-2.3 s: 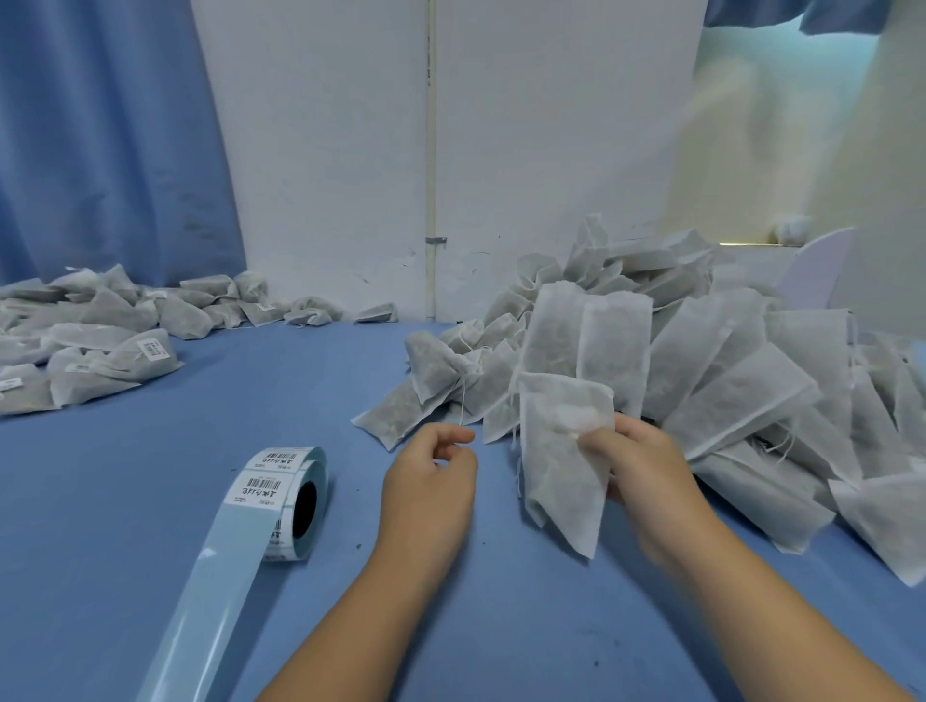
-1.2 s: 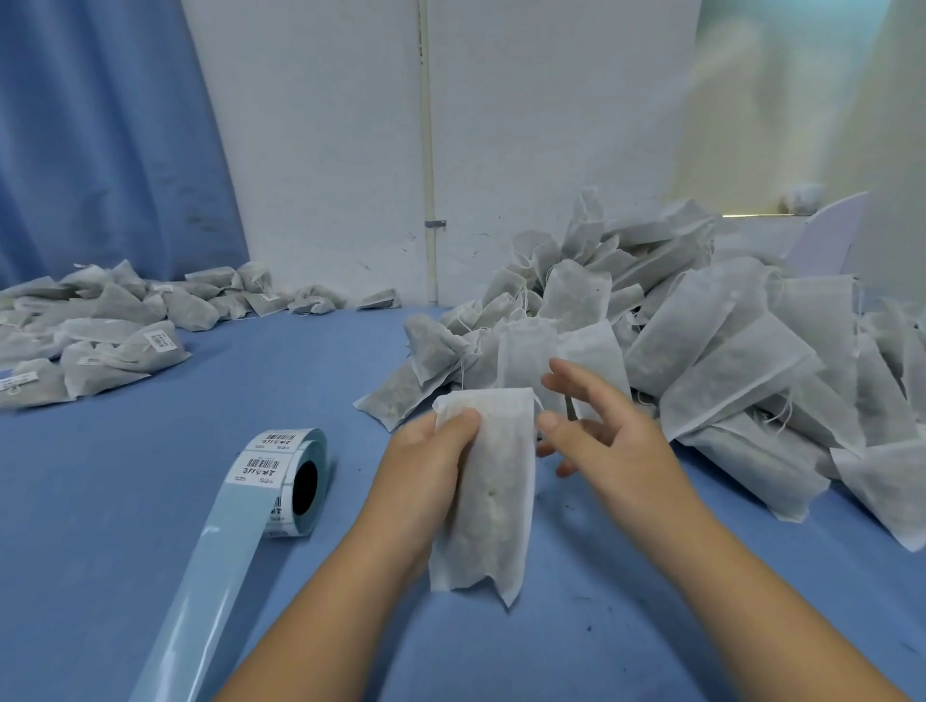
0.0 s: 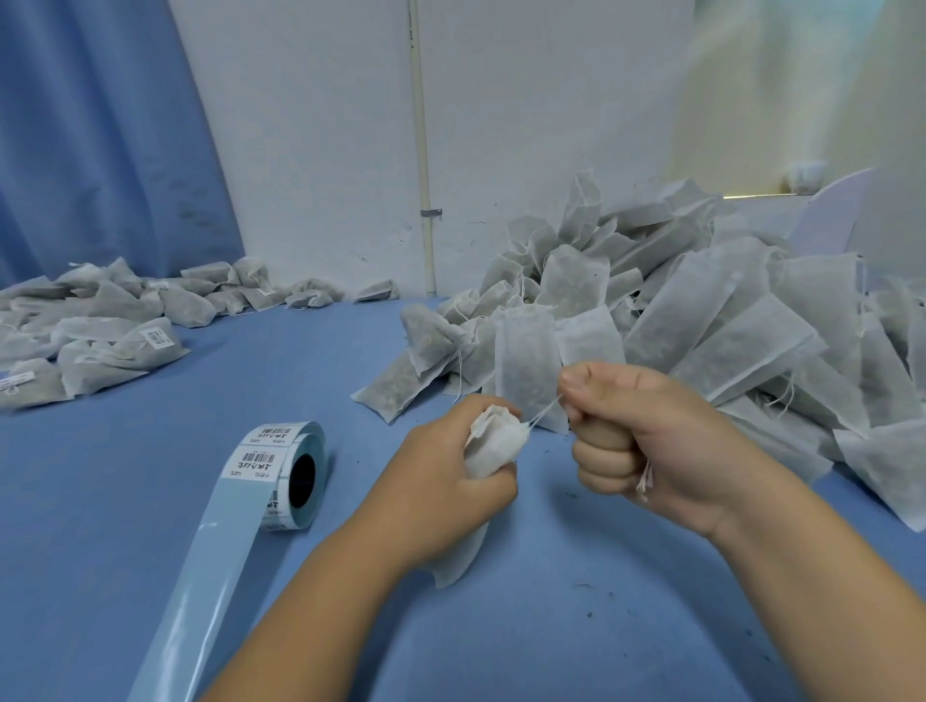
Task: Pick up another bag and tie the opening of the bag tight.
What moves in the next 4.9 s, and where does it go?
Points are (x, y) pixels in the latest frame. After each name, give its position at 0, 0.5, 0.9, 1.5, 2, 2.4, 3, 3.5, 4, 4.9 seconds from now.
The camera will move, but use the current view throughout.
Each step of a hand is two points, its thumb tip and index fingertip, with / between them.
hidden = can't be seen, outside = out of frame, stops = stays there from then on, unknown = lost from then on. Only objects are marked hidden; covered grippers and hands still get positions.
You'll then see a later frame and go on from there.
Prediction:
white drawstring bag: (475, 485) (473, 483) (462, 524) (411, 583) (431, 584) (422, 590) (429, 604) (426, 610) (426, 590) (411, 591)
left hand: (505, 470)/(530, 422) (488, 476)/(536, 404) (524, 409)/(514, 445) (502, 398)/(533, 437) (520, 392)/(536, 450) (520, 391)/(536, 435) (490, 416)/(520, 402) (538, 416)/(564, 466) (497, 397)/(506, 443) (522, 436)/(526, 468)
right hand: (552, 388)/(589, 417) (566, 279)/(585, 318) (516, 307)/(524, 327) (515, 299)/(537, 339) (525, 355)/(540, 386) (504, 372)/(515, 401) (505, 413)/(506, 429) (519, 402)/(523, 414) (503, 418)/(493, 428) (522, 458)/(525, 470)

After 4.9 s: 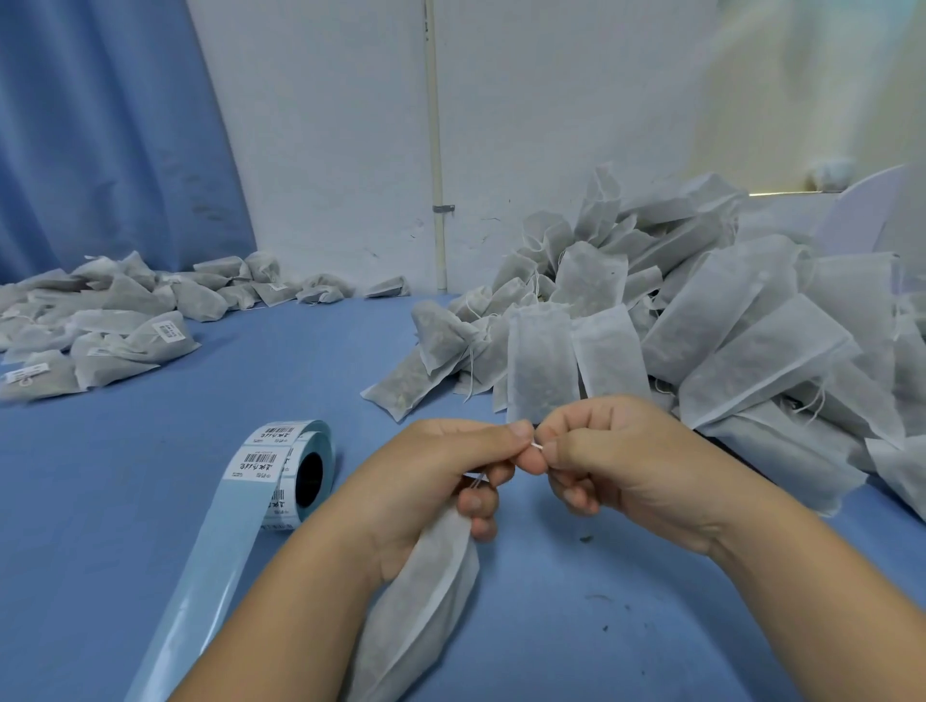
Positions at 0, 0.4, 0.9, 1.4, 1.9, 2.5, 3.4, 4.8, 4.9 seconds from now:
white drawstring bag: (420, 601) (429, 598) (437, 609) (437, 616) (441, 609) (438, 630) (425, 615) (432, 604) (435, 604)
left hand: (538, 440)/(542, 474) (541, 431)/(532, 459) (524, 403)/(513, 468) (521, 408)/(508, 465) (518, 389)/(518, 454) (528, 408)/(518, 461) (542, 448)/(523, 481) (534, 432)/(532, 453) (531, 430)/(531, 454)
right hand: (538, 463)/(541, 476) (552, 460)/(559, 470) (508, 435)/(498, 430) (531, 441)/(504, 458) (514, 442)/(505, 413) (522, 431)/(506, 451) (530, 443)/(528, 470) (537, 402)/(534, 404) (527, 415)/(522, 427)

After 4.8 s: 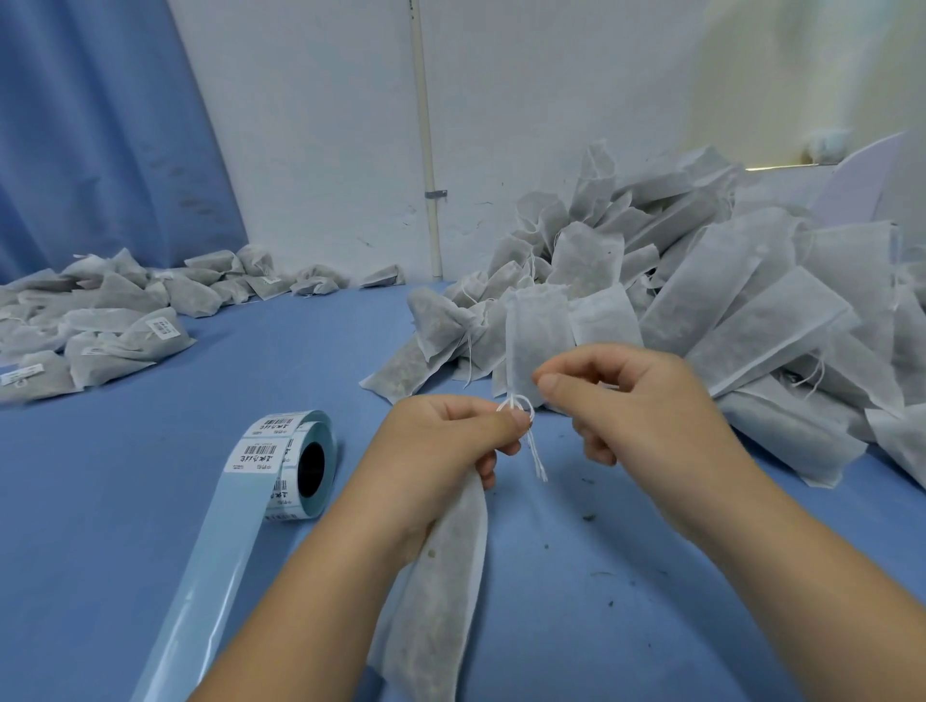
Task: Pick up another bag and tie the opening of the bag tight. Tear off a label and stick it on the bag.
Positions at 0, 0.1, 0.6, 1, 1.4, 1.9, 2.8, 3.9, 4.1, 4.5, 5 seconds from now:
white drawstring bag: (438, 586) (441, 586) (448, 601) (441, 600) (415, 600) (404, 597) (439, 578) (478, 414) (467, 405) (411, 346) (85, 459)
left hand: (534, 413)/(533, 434) (531, 411)/(532, 434) (543, 421)/(550, 443) (530, 409)/(540, 441) (485, 416)/(504, 444) (467, 425)/(482, 446) (485, 531)/(484, 523) (473, 392)/(506, 394) (504, 415)/(522, 411) (429, 357)/(438, 345) (107, 470)/(126, 452)
right hand: (537, 382)/(534, 385) (526, 396)/(523, 408) (521, 423)/(528, 440) (540, 417)/(542, 433) (561, 411)/(557, 427) (584, 408)/(582, 420) (626, 356)/(619, 365) (510, 445)/(510, 453) (507, 447)/(498, 447) (509, 422)/(490, 404) (281, 513)/(302, 475)

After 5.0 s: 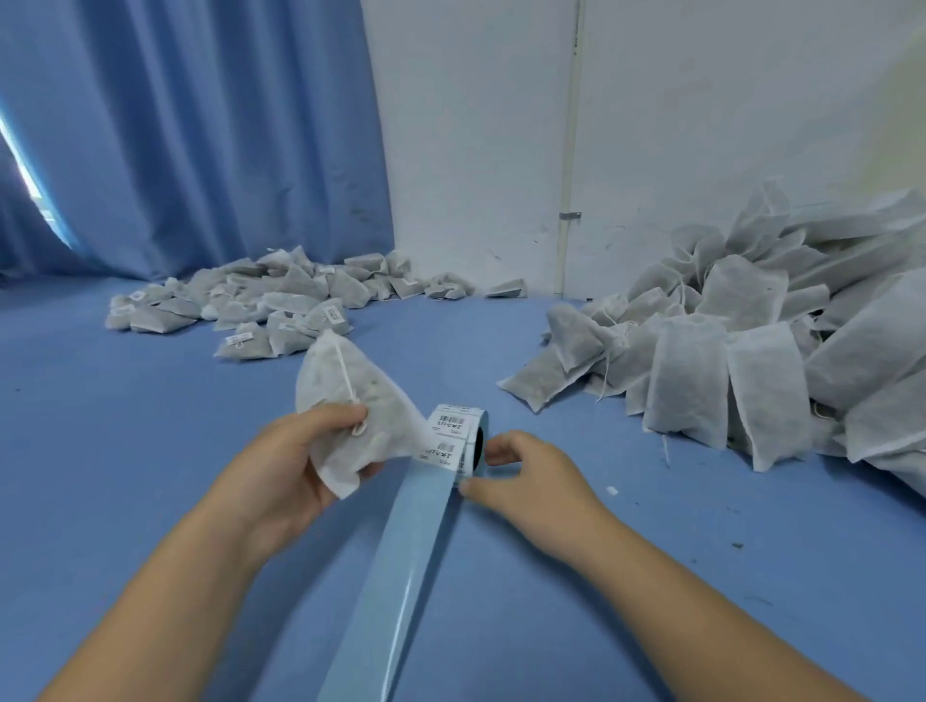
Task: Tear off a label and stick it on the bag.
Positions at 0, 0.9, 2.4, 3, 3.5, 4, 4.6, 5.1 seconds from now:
white drawstring bag: (359, 408) (380, 475) (389, 494) (382, 494) (476, 415) (678, 490) (662, 486) (630, 465)
white barcode label: (441, 452) (449, 462) (455, 434) (521, 435) (655, 401) (712, 454) (721, 429) (656, 445)
roll of labels on blue backing: (456, 440) (454, 446) (456, 448) (453, 460) stops
left hand: (369, 419)/(384, 408) (378, 488)/(408, 473) (387, 502)/(421, 490) (381, 497)/(410, 492) (485, 429)/(504, 418) (683, 492)/(695, 468) (658, 474)/(668, 475) (659, 453)/(669, 452)
right hand: (458, 479)/(472, 453) (424, 465)/(440, 467) (471, 441)/(462, 461) (544, 425)/(527, 438) (653, 379)/(649, 390) (714, 433)/(706, 455) (742, 416)/(734, 436) (678, 460)/(672, 460)

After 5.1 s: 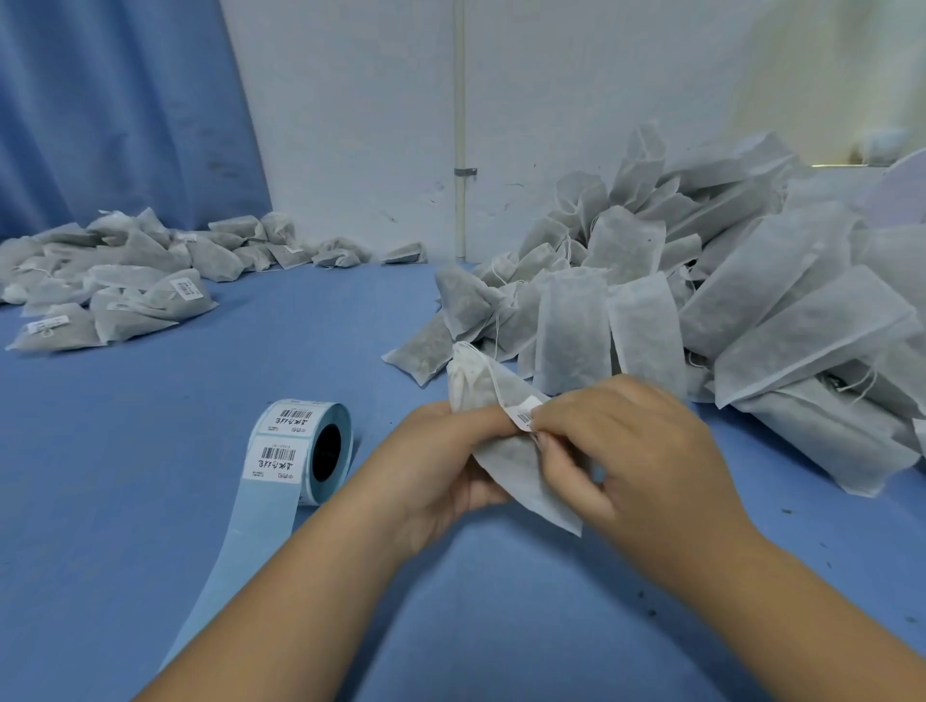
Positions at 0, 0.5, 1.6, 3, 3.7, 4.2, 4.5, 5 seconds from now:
white drawstring bag: (506, 437) (509, 435) (535, 445) (527, 402) (381, 331) (197, 284) (258, 276) (258, 276)
white barcode label: (527, 414) (529, 417) (550, 445) (557, 405) (348, 314) (141, 262) hidden hidden
left hand: (534, 421)/(547, 418) (511, 417)/(537, 415) (563, 473)/(578, 441) (549, 405)/(568, 403) (353, 367)/(367, 362) (155, 298)/(160, 300) (197, 295)/(206, 298) (324, 253)/(336, 251)
right hand: (552, 427)/(546, 429) (555, 431)/(552, 435) (553, 406)/(561, 445) (569, 407)/(555, 408) (362, 326)/(360, 344) (275, 293)/(277, 295) (331, 313)/(322, 319) (428, 369)/(417, 376)

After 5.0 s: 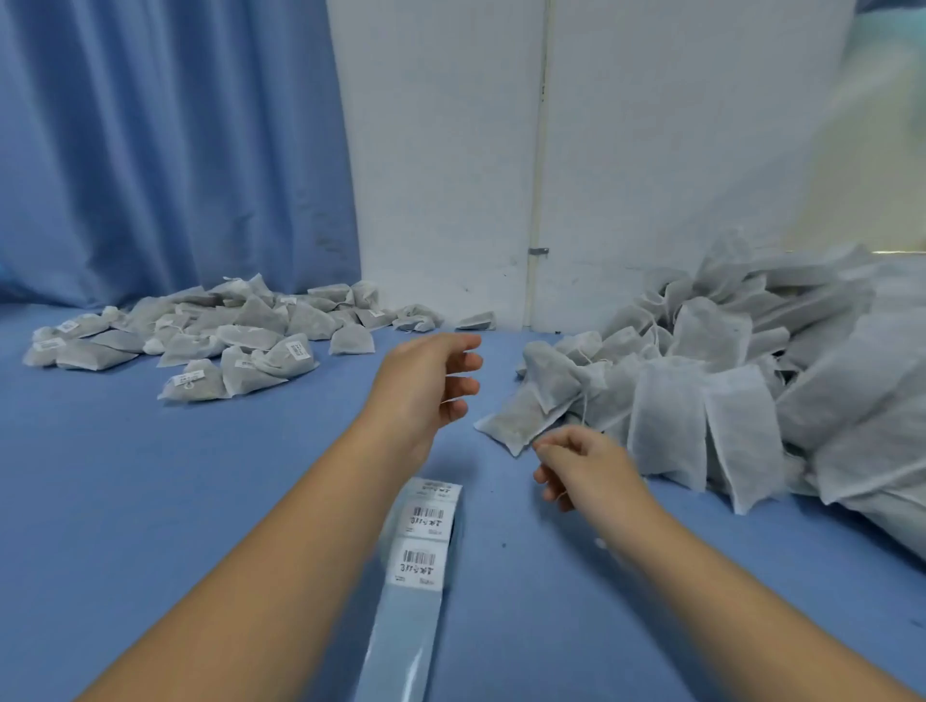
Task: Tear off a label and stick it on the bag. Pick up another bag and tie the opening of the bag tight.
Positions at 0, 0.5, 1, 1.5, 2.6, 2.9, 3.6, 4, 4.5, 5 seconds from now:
white drawstring bag: (668, 421) (668, 421) (668, 410) (710, 448) (696, 513) (712, 529) (696, 527) (687, 526) (653, 562) (659, 610)
left hand: (468, 345)/(480, 345) (647, 477)/(664, 486) (633, 491)/(655, 494) (611, 449)/(632, 441) (713, 472)/(713, 473) (741, 483)/(735, 467) (703, 526)/(727, 476) (716, 455)/(720, 411) (658, 458)/(696, 486) (704, 445)/(739, 465)
right hand: (541, 447)/(532, 453) (736, 508)/(723, 501) (643, 427)/(701, 409) (692, 474)/(744, 488) (737, 488)/(738, 431) (736, 481)/(731, 484) (780, 382)/(863, 438) (775, 279)/(803, 327) (724, 311)/(724, 356) (689, 352)/(695, 382)

